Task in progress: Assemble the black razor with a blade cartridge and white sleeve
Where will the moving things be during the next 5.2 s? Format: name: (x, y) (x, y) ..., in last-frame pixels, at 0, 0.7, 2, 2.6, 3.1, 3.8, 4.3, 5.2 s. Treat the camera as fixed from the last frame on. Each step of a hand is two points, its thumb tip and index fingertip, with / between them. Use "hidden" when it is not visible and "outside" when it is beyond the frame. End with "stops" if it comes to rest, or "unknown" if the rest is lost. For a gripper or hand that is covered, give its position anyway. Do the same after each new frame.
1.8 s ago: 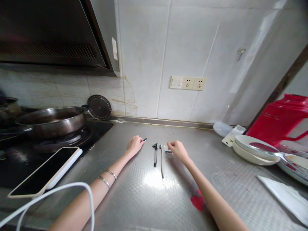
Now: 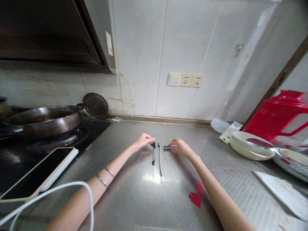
black and silver razor: (154, 154) (154, 154) (197, 151) (202, 158) stops
white toothbrush: (160, 159) (160, 159) (160, 159) (163, 153) (189, 154) (210, 159) stops
green blade cartridge: (167, 147) (167, 147) (167, 147) (167, 147) (167, 147) (167, 147) (168, 147) (213, 151)
green blade cartridge: (167, 150) (167, 150) (167, 150) (167, 150) (167, 150) (167, 150) (169, 149) (213, 154)
clear plastic blade cover: (166, 145) (166, 145) (166, 145) (166, 145) (166, 145) (166, 145) (169, 145) (211, 148)
left hand: (156, 139)/(155, 143) (155, 138)/(155, 142) (165, 162)/(157, 164) (163, 158)/(161, 161) (193, 161)/(185, 162) (164, 151)/(163, 140) (167, 151)/(166, 141) (154, 145)/(154, 139)
right hand: (170, 147)/(168, 146) (170, 144)/(169, 145) (196, 151)/(201, 160) (193, 149)/(197, 155) (189, 150)/(191, 157) (207, 156)/(214, 163) (205, 150)/(207, 152) (215, 157)/(209, 147)

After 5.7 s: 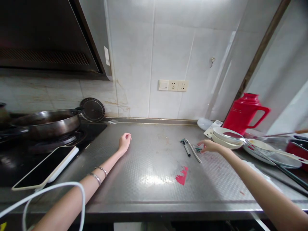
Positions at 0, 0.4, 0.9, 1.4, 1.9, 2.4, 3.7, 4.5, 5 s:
black and silver razor: (186, 148) (186, 148) (186, 148) (186, 148) (186, 148) (186, 148) (153, 142) (145, 145) (146, 145)
white toothbrush: (193, 151) (193, 151) (193, 151) (193, 151) (193, 151) (193, 151) (193, 151) (194, 151) (173, 144)
left hand: (130, 135)/(131, 136) (131, 138)/(132, 141) (136, 143)/(135, 144) (136, 145)/(136, 144) (134, 144)/(135, 142) (134, 144)/(135, 142) (156, 144)/(152, 150) (147, 144)/(143, 147) (146, 145)/(144, 148)
right hand: (202, 152)/(198, 146) (182, 139)/(186, 142) (159, 147)/(162, 151) (160, 146)/(162, 151) (170, 138)/(170, 142) (189, 152)/(192, 155) (156, 150)/(159, 152) (193, 151)/(194, 153) (173, 146)/(175, 151)

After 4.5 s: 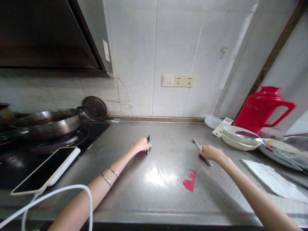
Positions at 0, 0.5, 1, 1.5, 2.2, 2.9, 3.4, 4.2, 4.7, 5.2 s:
white toothbrush: (202, 151) (179, 144) (158, 149) stops
green blade cartridge: (207, 150) (207, 150) (207, 150) (207, 150) (207, 149) (180, 141) (165, 144) stops
green blade cartridge: (208, 152) (208, 152) (208, 152) (208, 152) (209, 151) (181, 143) (165, 145) stops
clear plastic blade cover: (205, 148) (205, 148) (205, 148) (205, 148) (205, 146) (179, 139) (164, 141) stops
left hand: (151, 145)/(146, 147) (150, 146)/(147, 148) (150, 145)/(148, 148) (151, 144)/(148, 148) (159, 140)/(156, 144) (152, 137)/(151, 138) (151, 146)/(147, 149) (139, 138)/(138, 142) (126, 137)/(125, 140) (126, 137)/(125, 140)
right hand: (201, 152)/(202, 154) (179, 147)/(181, 152) (157, 149)/(159, 150) (166, 145)/(168, 149) (214, 154)/(206, 141) (184, 144)/(182, 134) (169, 146)/(165, 137) (187, 140)/(189, 144) stops

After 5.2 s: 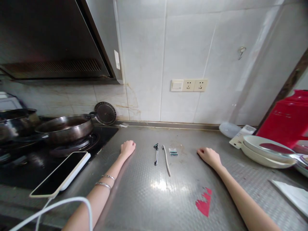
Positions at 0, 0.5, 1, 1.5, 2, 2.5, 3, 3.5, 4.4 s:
black and silver razor: (156, 155) (156, 155) (155, 153) (149, 144) (151, 145) (151, 145) (154, 139) (157, 139) (159, 137)
white toothbrush: (167, 160) (167, 160) (167, 160) (167, 160) (167, 160) (167, 160) (167, 160) (167, 159) (176, 131)
left hand: (133, 143)/(132, 146) (160, 148)/(153, 152) (158, 145)/(156, 150) (151, 139)/(153, 141) (153, 140)/(153, 145) (154, 140)/(154, 146) (159, 136)/(159, 136) (163, 139)/(160, 137) (162, 140)/(164, 140)
right hand: (198, 150)/(201, 156) (199, 150)/(201, 156) (199, 150)/(201, 156) (199, 150)/(201, 156) (199, 150)/(201, 156) (199, 150)/(202, 156) (193, 145)/(197, 152) (165, 157)/(168, 158) (171, 132)/(170, 132)

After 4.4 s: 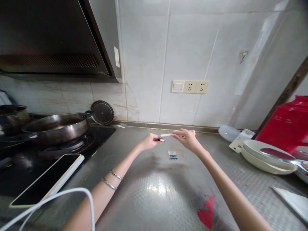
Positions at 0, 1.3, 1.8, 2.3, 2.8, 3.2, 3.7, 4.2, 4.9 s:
right hand: (173, 135)/(171, 135) (174, 137)/(171, 135) (177, 136)/(173, 136) (179, 136)/(176, 136) (177, 137)/(175, 136) (176, 138)/(173, 137) (176, 138)/(172, 138) (179, 136)/(176, 136) (182, 132)/(178, 131)

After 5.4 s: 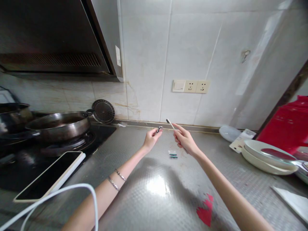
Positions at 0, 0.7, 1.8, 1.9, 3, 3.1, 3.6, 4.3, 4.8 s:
black and silver razor: (157, 131) (160, 130) (157, 130) (156, 131) (159, 139) (160, 139) (162, 145) (163, 145) (158, 136)
white toothbrush: (175, 130) (170, 146) (181, 121) (183, 119) (178, 129) (178, 129) (179, 130) (179, 130) (172, 150)
left hand: (162, 132)/(163, 132) (161, 132)/(163, 134) (163, 130)/(162, 131) (165, 132)/(159, 135) (169, 139)/(160, 140) (170, 140)/(160, 141) (171, 148)/(160, 146) (171, 149)/(160, 146) (166, 137)/(159, 142)
right hand: (174, 131)/(171, 124) (168, 137)/(168, 131) (177, 122)/(175, 116) (184, 116)/(181, 124) (175, 125)/(181, 135) (175, 125)/(181, 135) (173, 125)/(181, 135) (175, 124)/(182, 134) (169, 136)/(165, 142)

